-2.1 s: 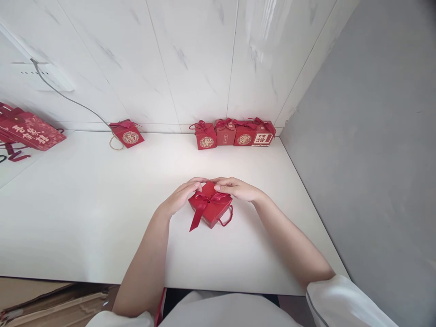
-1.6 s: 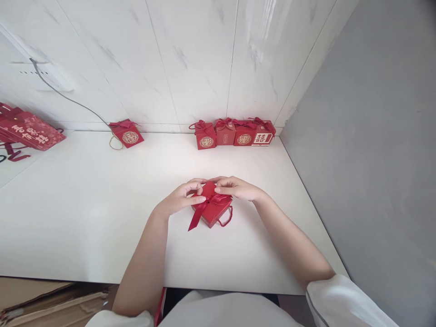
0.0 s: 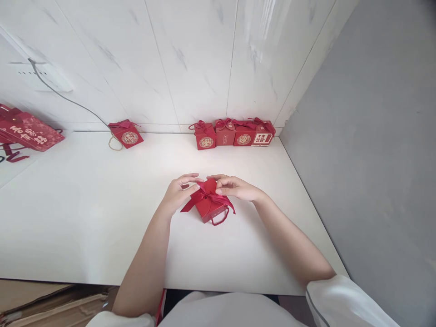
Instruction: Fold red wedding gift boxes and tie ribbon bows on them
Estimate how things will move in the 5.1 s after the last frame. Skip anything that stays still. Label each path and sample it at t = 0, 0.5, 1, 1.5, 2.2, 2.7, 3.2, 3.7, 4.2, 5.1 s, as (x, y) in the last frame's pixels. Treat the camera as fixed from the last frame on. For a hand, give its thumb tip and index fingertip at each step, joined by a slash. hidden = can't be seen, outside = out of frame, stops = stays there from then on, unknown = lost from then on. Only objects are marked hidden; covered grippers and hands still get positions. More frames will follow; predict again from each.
red gift box with ribbon bow: (210, 201) (209, 202) (212, 201) (213, 201) (211, 200) (209, 201) (210, 200) (209, 198) (211, 189) (206, 195)
left hand: (200, 185)/(203, 183) (205, 190)/(205, 191) (196, 187)/(202, 188) (206, 194)/(202, 196) (204, 189)/(197, 200) (202, 191)/(195, 202) (202, 189)/(197, 199) (205, 187)/(195, 196) (205, 185)/(191, 193) (204, 188)/(190, 192)
right hand: (217, 192)/(221, 197) (218, 189)/(220, 198) (217, 192)/(223, 196) (218, 188)/(223, 196) (219, 188)/(221, 196) (222, 188)/(224, 196) (222, 185)/(223, 194) (216, 196)/(213, 188) (201, 208)/(196, 212) (226, 185)/(221, 183)

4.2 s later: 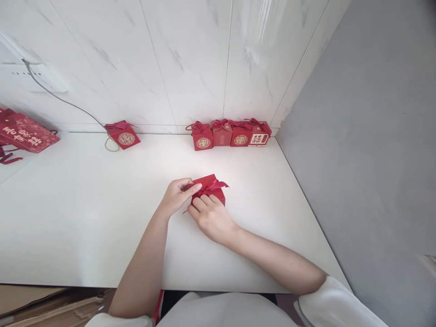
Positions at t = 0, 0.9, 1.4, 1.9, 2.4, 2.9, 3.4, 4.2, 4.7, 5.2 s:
left hand: (201, 185)/(188, 194) (200, 189)/(187, 193) (200, 189)/(187, 193) (199, 187)/(187, 192) (201, 187)/(186, 193) (201, 187)/(186, 192) (203, 194)/(190, 194) (201, 189)/(191, 195) (198, 185)/(184, 193) (196, 180)/(183, 192)
right hand: (198, 209)/(193, 213) (222, 186)/(217, 183) (219, 191)/(214, 178) (216, 188)/(206, 189) (207, 216)/(202, 223) (212, 220)/(210, 228) (214, 201)/(207, 202) (211, 185)/(213, 197) (212, 184)/(219, 195) (214, 185)/(219, 195)

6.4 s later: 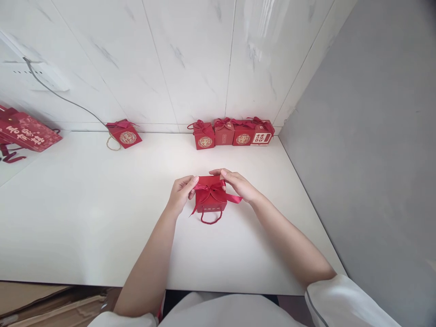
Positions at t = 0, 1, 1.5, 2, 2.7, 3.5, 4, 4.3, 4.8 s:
left hand: (198, 177)/(193, 192) (217, 195)/(213, 180) (198, 181)/(200, 187) (206, 185)/(203, 183) (204, 188)/(206, 182) (194, 182)/(196, 173) (199, 189)/(200, 183) (199, 183)/(199, 190) (202, 181)/(198, 190)
right hand: (222, 171)/(226, 190) (217, 178)/(222, 189) (234, 177)/(232, 185) (225, 216)/(230, 220) (224, 192)/(227, 195) (230, 179)/(227, 180) (218, 185)/(216, 184) (218, 183)/(221, 189) (219, 178)/(221, 189)

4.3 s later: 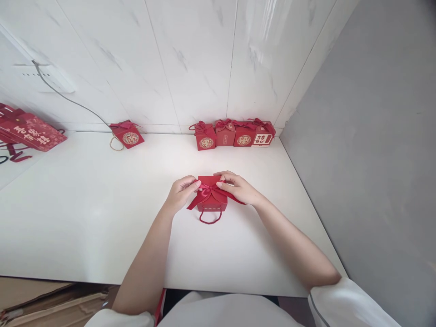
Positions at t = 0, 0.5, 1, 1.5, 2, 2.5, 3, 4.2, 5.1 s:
left hand: (200, 183)/(200, 190) (203, 181)/(198, 190) (201, 180)/(200, 190) (206, 188)/(214, 186) (210, 190)/(211, 192) (208, 187)/(200, 197) (209, 188)/(202, 197) (209, 193)/(206, 194) (212, 191)/(212, 193)
right hand: (218, 183)/(222, 189) (220, 179)/(222, 189) (221, 178)/(223, 192) (222, 178)/(224, 191) (224, 178)/(230, 190) (223, 185)/(221, 184) (225, 189)/(222, 194) (222, 189)/(222, 192) (220, 188)/(216, 194)

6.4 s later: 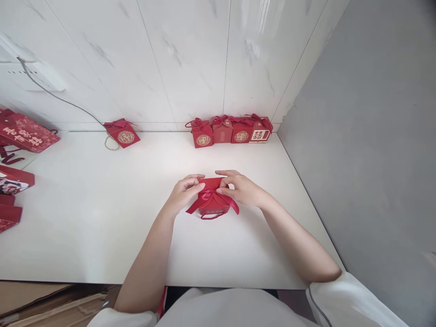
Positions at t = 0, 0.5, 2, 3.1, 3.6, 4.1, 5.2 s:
red gift box with ribbon bow: (213, 197) (214, 202) (214, 204) (217, 204) (216, 203) (214, 181) (210, 194)
left hand: (205, 183)/(200, 193) (209, 187)/(203, 197) (206, 184)/(209, 197) (220, 198)/(216, 198) (205, 224)/(205, 171) (210, 198)/(202, 168) (73, 219)/outside
right hand: (219, 188)/(224, 196) (226, 199)/(233, 204) (229, 197)/(230, 204) (225, 183)/(221, 192) (233, 181)/(222, 172) (236, 202)/(226, 160) (236, 208)/(219, 178)

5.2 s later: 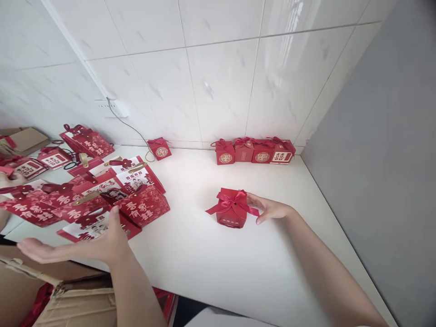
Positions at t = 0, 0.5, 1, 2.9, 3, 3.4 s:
red and white triangular gift box: (102, 225) (125, 213) (175, 177) (190, 144) stops
red floral triangular gift box: (144, 205) (144, 205) (194, 160) (207, 143) stops
red and white triangular gift box: (140, 178) (140, 178) (140, 178) hidden hidden (170, 156)
red and white triangular gift box: (126, 165) (126, 165) (126, 165) hidden hidden (149, 156)
left hand: (128, 209)/(37, 237) (148, 218)/(111, 217) (185, 190)/(171, 185) unknown
right hand: (257, 224)/(240, 192) (256, 218)/(242, 191) (254, 210)/(242, 191) (254, 197)/(244, 189) stops

